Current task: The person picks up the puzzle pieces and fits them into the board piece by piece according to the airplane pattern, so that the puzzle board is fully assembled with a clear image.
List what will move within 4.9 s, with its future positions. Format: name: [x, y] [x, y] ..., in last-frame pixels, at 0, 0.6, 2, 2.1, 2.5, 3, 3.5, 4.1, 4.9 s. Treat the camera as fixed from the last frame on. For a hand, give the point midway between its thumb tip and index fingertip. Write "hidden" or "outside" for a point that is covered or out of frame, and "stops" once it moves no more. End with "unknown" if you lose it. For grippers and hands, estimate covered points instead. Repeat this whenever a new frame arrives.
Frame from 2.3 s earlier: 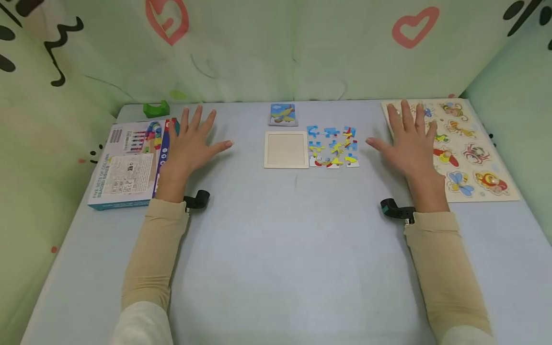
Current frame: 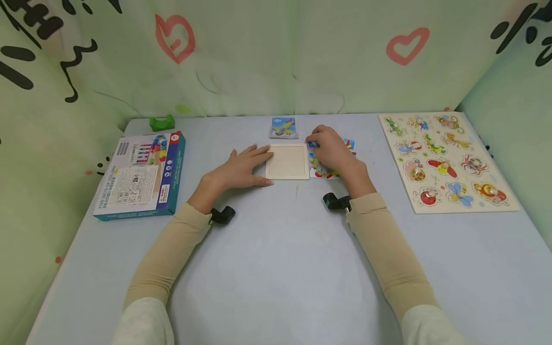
blue sky corner puzzle piece: [313, 144] [315, 144] [304, 146] [302, 149] [291, 155] [280, 153] [275, 152] stops
right hand: [318, 145] [321, 144] [313, 147] [309, 149] [299, 154] [288, 152] [286, 150] [287, 152] [300, 145]

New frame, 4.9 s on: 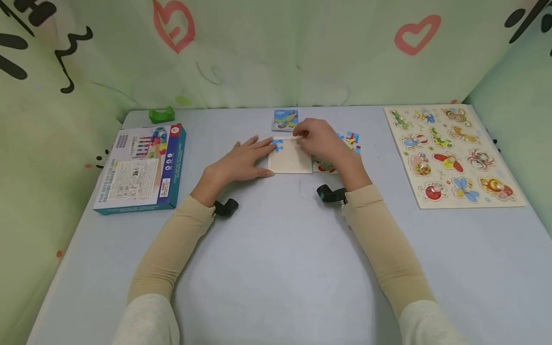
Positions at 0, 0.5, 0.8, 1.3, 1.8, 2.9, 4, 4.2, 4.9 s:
blue sky edge puzzle piece: [335, 138] [335, 138] [335, 138] [336, 137] [336, 137] [310, 139] [289, 143] stops
right hand: [303, 138] [332, 130] [343, 132] [344, 138] [342, 140] [320, 142] [295, 145] stops

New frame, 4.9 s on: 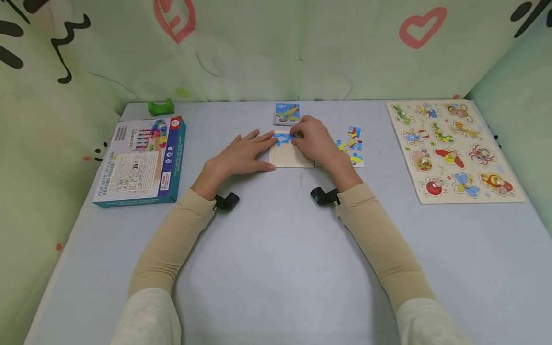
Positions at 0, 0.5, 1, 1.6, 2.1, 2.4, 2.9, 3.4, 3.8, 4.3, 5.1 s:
puzzle piece with red airplane tail: [354, 132] [354, 132] [354, 132] [354, 132] [355, 131] [353, 131] [352, 130] [351, 130] [351, 130] [351, 130] [318, 135]
right hand: [298, 139] [300, 137] [301, 137] [351, 124] [364, 131] [361, 131] [360, 133] [359, 134] [359, 134] [360, 135] [328, 140]

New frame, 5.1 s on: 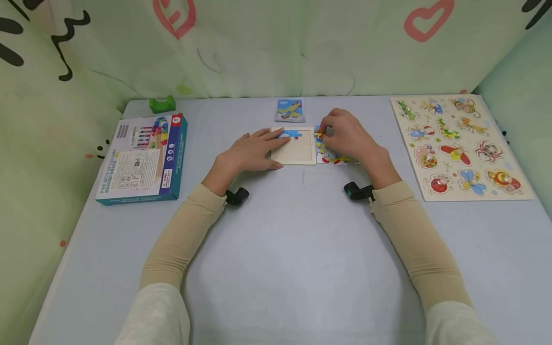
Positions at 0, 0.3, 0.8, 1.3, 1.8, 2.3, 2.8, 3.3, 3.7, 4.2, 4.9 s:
puzzle piece with red airplane tail: [320, 132] [311, 135] [304, 136] stops
right hand: [331, 137] [321, 140] [311, 139] [311, 139] [313, 141] [314, 142] [327, 135] [332, 141] stops

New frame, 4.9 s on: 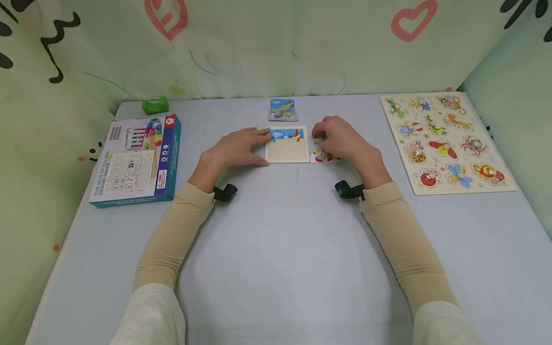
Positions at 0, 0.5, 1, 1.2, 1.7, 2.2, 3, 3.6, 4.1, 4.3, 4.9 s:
blue puzzle piece with yellow wingtip: [318, 140] [320, 137] [316, 137] [307, 139] [287, 147] [281, 146] [275, 144] stops
right hand: [325, 140] [330, 139] [327, 140] [319, 142] [299, 150] [293, 149] [288, 145] stops

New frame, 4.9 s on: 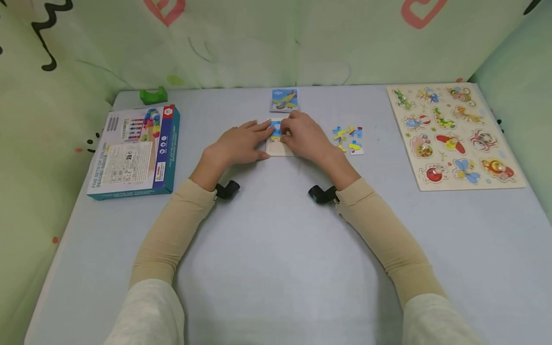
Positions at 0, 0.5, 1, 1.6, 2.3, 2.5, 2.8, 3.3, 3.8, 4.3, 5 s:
puzzle piece with yellow fuselage: [341, 133] [341, 133] [341, 133] [341, 133] [341, 133] [341, 133] [340, 132] [339, 131] [333, 124] stops
right hand: [289, 139] [290, 138] [289, 138] [290, 139] [318, 129] [339, 129] [348, 133] [347, 133] [340, 128] stops

